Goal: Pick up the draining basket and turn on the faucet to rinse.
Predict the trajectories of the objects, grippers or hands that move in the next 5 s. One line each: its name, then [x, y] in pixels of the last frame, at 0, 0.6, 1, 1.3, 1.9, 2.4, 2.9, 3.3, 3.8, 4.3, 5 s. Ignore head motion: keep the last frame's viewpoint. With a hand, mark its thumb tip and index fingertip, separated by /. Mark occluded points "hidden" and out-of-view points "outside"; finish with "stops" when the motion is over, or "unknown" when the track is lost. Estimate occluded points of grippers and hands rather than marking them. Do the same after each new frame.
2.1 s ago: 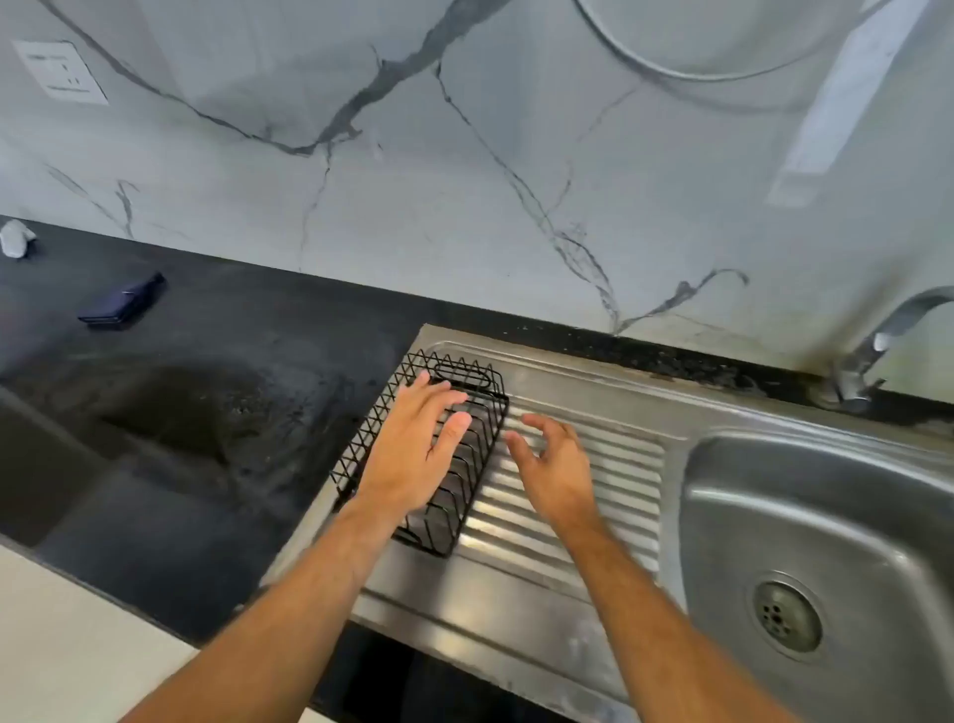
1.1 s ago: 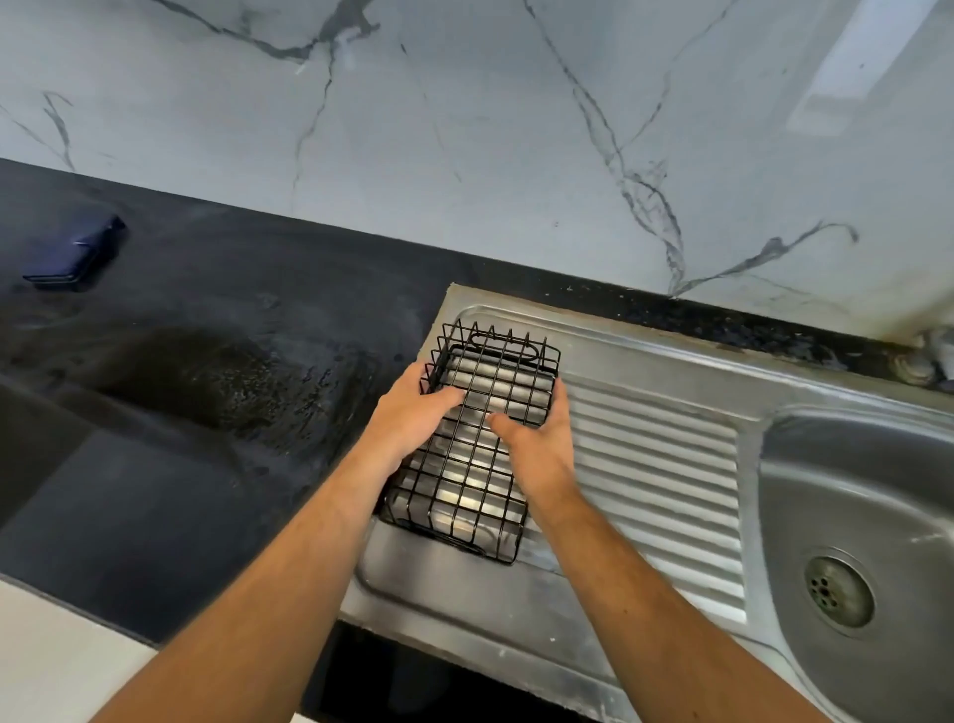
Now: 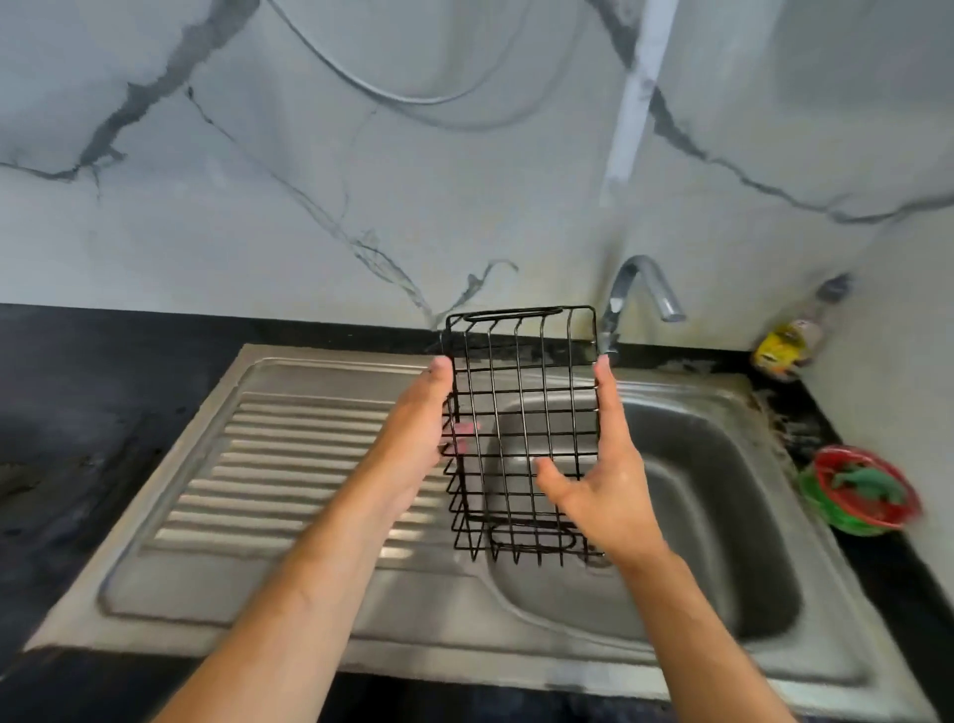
black wire basket: [523, 432] [630, 456] [634, 452] [639, 432] [643, 438] [642, 434] [657, 434] [677, 430] [660, 433] [634, 441] [623, 424]
left hand: [446, 351]/[461, 361] [583, 425]/[584, 424] [590, 417]/[589, 408] [590, 416]/[596, 403] [598, 436]/[599, 419] [603, 431]/[598, 415] [635, 433]/[593, 393] [662, 422]/[634, 366] [634, 427]/[602, 377] [598, 444]/[569, 396] [617, 453]/[602, 374]
right hand: [548, 467]/[604, 365] [647, 509]/[705, 421] [663, 483]/[689, 428] [710, 401]/[687, 399] [599, 347]/[607, 348] [660, 353]/[660, 343] [677, 398]/[684, 371] [701, 401]/[708, 376] [681, 395]/[691, 370] [653, 395]/[669, 369] [621, 387]/[650, 359]

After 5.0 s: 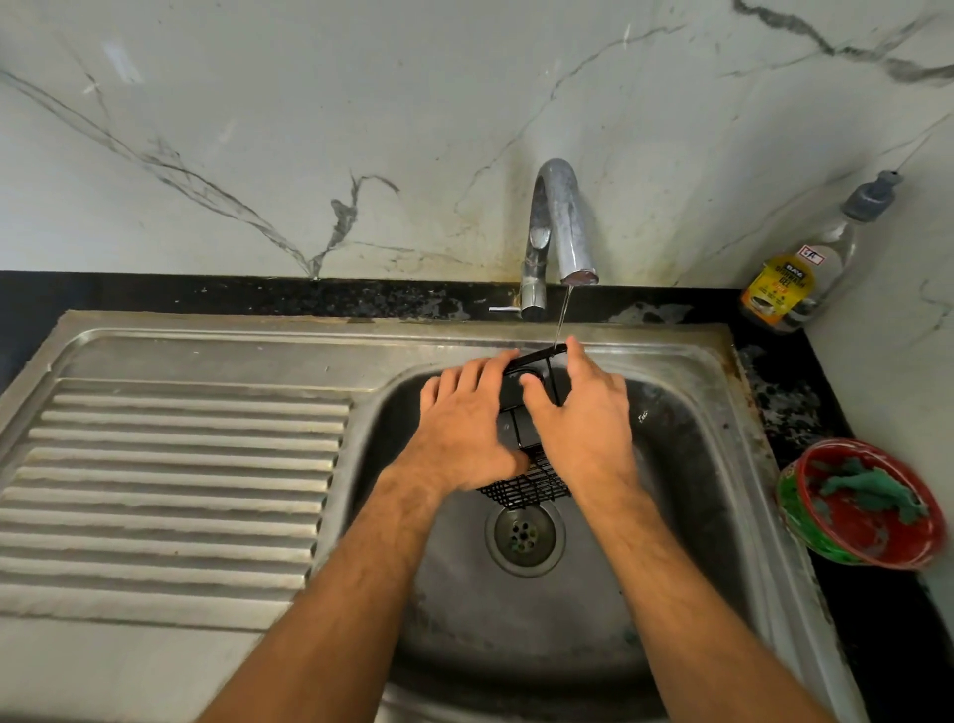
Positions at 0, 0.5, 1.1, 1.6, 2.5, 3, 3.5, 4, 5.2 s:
black wire basket: [522, 429] [504, 429] [499, 427] [513, 422] [497, 433] [512, 453] [517, 456] [500, 442] [527, 429]
left hand: [522, 460]/[511, 345] [498, 459]/[484, 348] [477, 470]/[457, 360] [530, 432]/[499, 318] [500, 454]/[464, 343] [520, 471]/[492, 365] [506, 461]/[492, 395] [494, 477]/[465, 390] [514, 487]/[488, 389]
right hand: [526, 372]/[577, 324] [504, 384]/[534, 328] [527, 375]/[538, 349] [546, 367]/[543, 344] [536, 396]/[548, 374] [536, 419]/[581, 387] [502, 434]/[515, 393] [502, 420]/[511, 380] [535, 406]/[564, 328]

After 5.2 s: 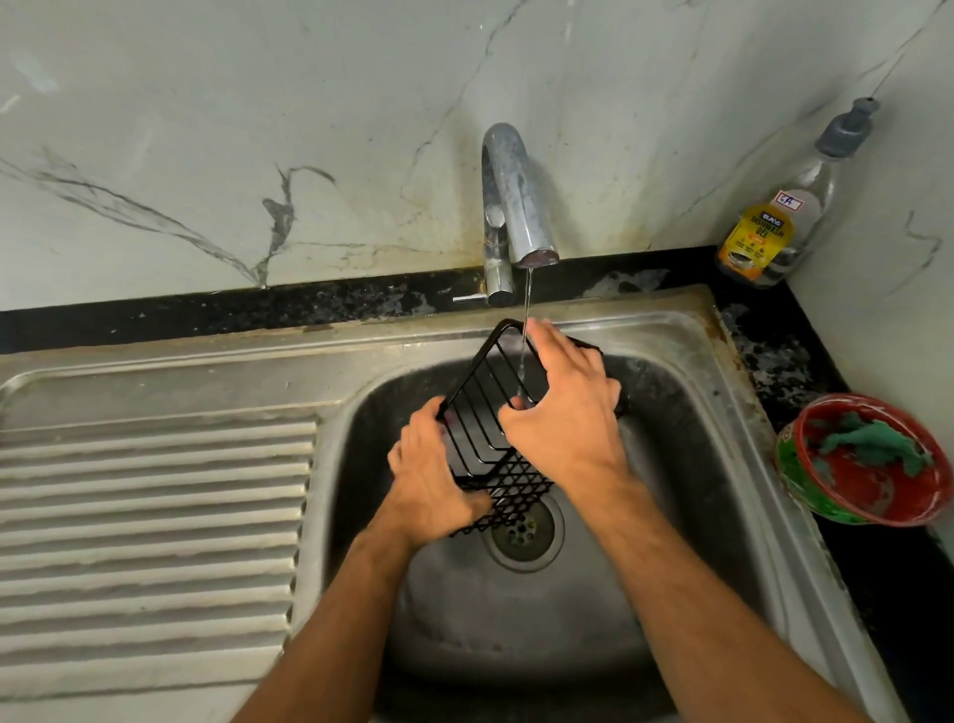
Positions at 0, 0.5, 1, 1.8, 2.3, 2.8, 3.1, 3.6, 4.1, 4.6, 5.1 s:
black wire basket: [507, 425] [512, 442] [510, 446] [493, 445] [495, 447] [500, 421] [506, 427] [492, 440] [499, 436] [505, 458] [500, 426]
left hand: [501, 488]/[461, 386] [536, 448]/[484, 349] [521, 457]/[476, 365] [495, 455]/[452, 371] [516, 458]/[454, 374] [484, 458]/[455, 333] [499, 448]/[480, 351] [488, 488]/[466, 380] [499, 475]/[453, 354] [493, 364]/[505, 361] [435, 332]/[462, 344]
right hand: [512, 400]/[534, 312] [481, 386]/[483, 321] [511, 353]/[508, 323] [478, 384]/[467, 354] [493, 394]/[514, 336] [470, 410]/[528, 357] [487, 428]/[554, 347] [479, 465]/[546, 364] [504, 387]/[515, 333] [528, 420]/[502, 343] [531, 344]/[526, 314]

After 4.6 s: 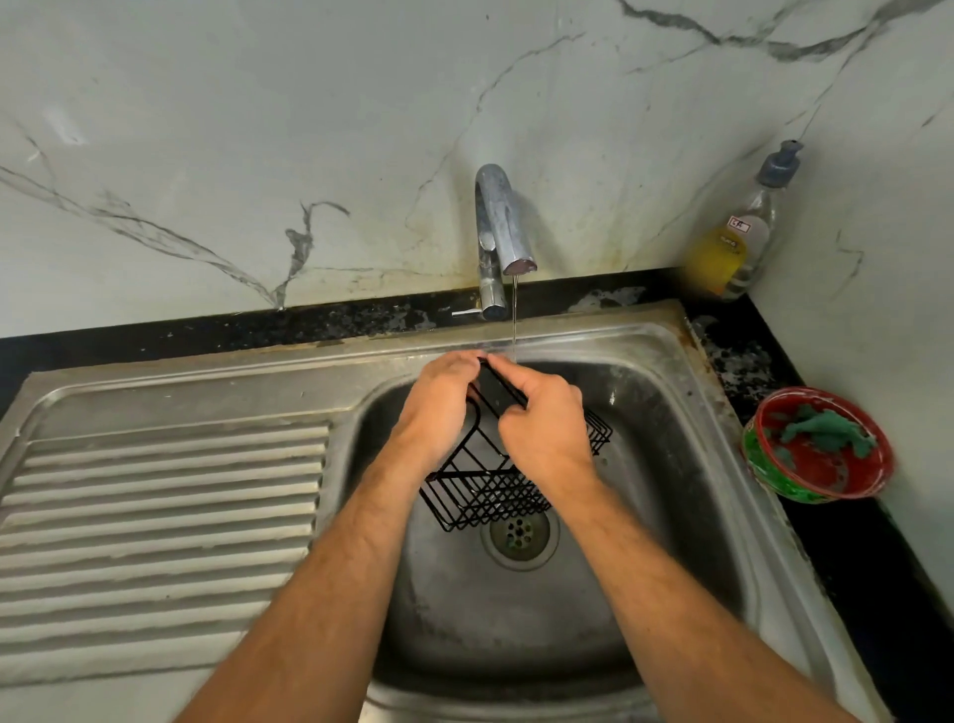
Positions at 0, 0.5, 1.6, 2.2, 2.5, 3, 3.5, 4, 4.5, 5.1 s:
black wire basket: [499, 447] [495, 419] [513, 420] [506, 432] [524, 428] [518, 427] [513, 428] [496, 423] [507, 425] [484, 433]
left hand: [487, 364]/[498, 362] [437, 339]/[460, 346] [475, 368]/[477, 390] [485, 398]/[484, 397] [509, 422]/[496, 357] [510, 421]/[500, 345] [533, 437]/[488, 347] [495, 429]/[457, 345] [511, 417]/[496, 347] [485, 453]/[427, 370]
right hand: [519, 414]/[495, 347] [519, 345]/[516, 323] [490, 367]/[501, 372] [489, 380]/[512, 307] [497, 393]/[480, 307] [501, 353]/[508, 336] [505, 371]/[498, 347] [477, 383]/[465, 345] [471, 381]/[468, 337] [472, 393]/[490, 322]

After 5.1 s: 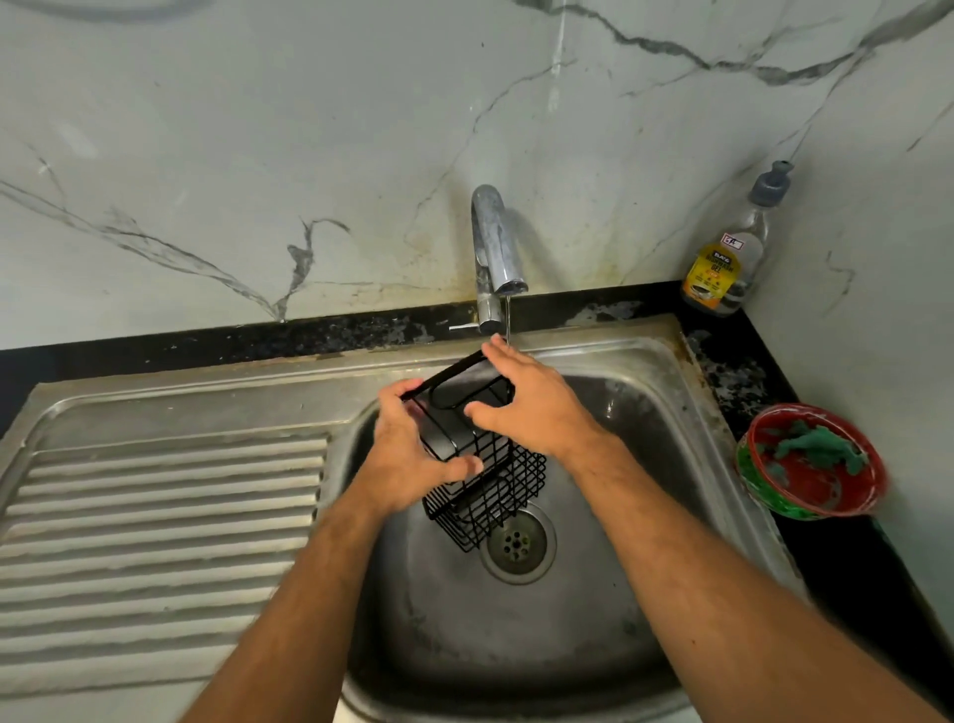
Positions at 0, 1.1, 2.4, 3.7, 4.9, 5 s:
black wire basket: [480, 447] [507, 458] [537, 428] [509, 427] [487, 436] [483, 437]
left hand: [480, 467]/[425, 384] [473, 468]/[440, 406] [492, 438]/[476, 341] [458, 456]/[433, 378] [445, 479]/[417, 393] [437, 483]/[414, 398]
right hand: [467, 408]/[486, 337] [467, 405]/[469, 361] [495, 418]/[483, 399] [436, 407]/[463, 379] [461, 417]/[455, 390] [496, 368]/[493, 360]

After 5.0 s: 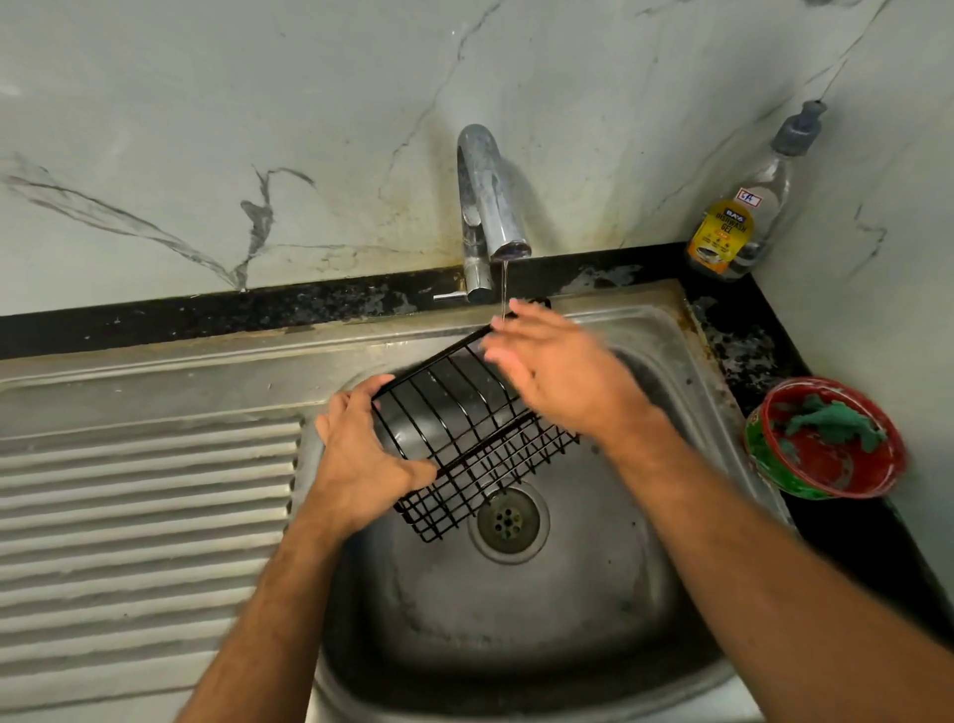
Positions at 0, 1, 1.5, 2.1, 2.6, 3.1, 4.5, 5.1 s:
black wire basket: [474, 420] [495, 411] [492, 437] [491, 430] [492, 423] [497, 425] [498, 414] [518, 432]
left hand: [424, 471]/[395, 377] [514, 403]/[441, 325] [514, 432]/[452, 365] [518, 420]/[443, 360] [499, 401]/[440, 305] [503, 431]/[475, 317] [458, 465]/[397, 415] [479, 439]/[423, 393]
right hand: [489, 345]/[483, 334] [465, 389]/[458, 339] [467, 354]/[456, 310] [458, 356]/[451, 320] [455, 355]/[472, 317] [476, 355]/[497, 304] [482, 396]/[460, 317] [473, 412]/[477, 342]

